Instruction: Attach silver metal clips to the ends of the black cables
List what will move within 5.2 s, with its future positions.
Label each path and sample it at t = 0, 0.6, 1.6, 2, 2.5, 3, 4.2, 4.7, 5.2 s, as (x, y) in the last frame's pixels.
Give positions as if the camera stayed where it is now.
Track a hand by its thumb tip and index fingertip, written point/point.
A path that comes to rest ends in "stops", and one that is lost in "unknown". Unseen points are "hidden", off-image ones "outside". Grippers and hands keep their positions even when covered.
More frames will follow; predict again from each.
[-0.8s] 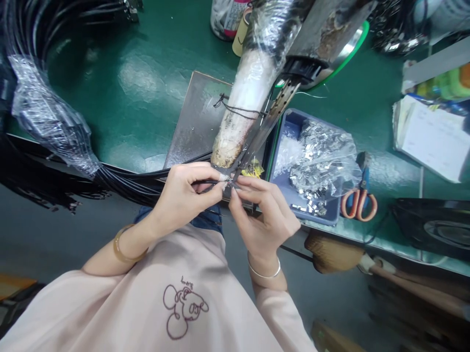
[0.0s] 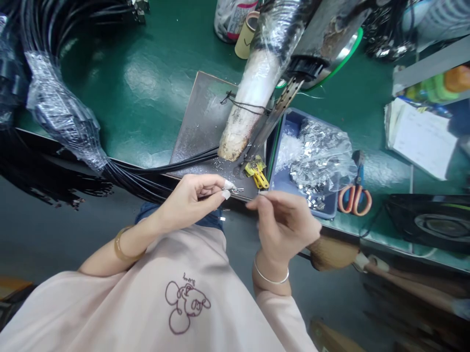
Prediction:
black cable: (209, 190) (209, 209) (215, 189) (217, 191) (215, 188) (216, 180) (218, 199) (207, 212) hidden
black cable: (198, 160) (198, 160) (198, 160) (198, 160) (198, 160) (198, 160) (198, 160) (200, 155) (211, 187)
small silver metal clip: hidden (305, 186) (254, 192) (243, 185) (239, 184) (242, 178) (240, 203) (223, 220) hidden
left hand: (230, 195)/(231, 200) (236, 218)/(236, 222) (232, 188)/(226, 195) (228, 190)/(222, 199) (236, 191)/(233, 194) (237, 181)/(237, 185) (232, 204)/(229, 213) (209, 161)/(219, 160) (224, 187)/(231, 191)
right hand: (252, 196)/(253, 196) (290, 174)/(287, 182) (257, 189)/(252, 192) (246, 185)/(237, 195) (255, 189)/(253, 189) (243, 188)/(244, 193) (276, 212)/(277, 220) (312, 189)/(313, 196) (298, 189)/(308, 196)

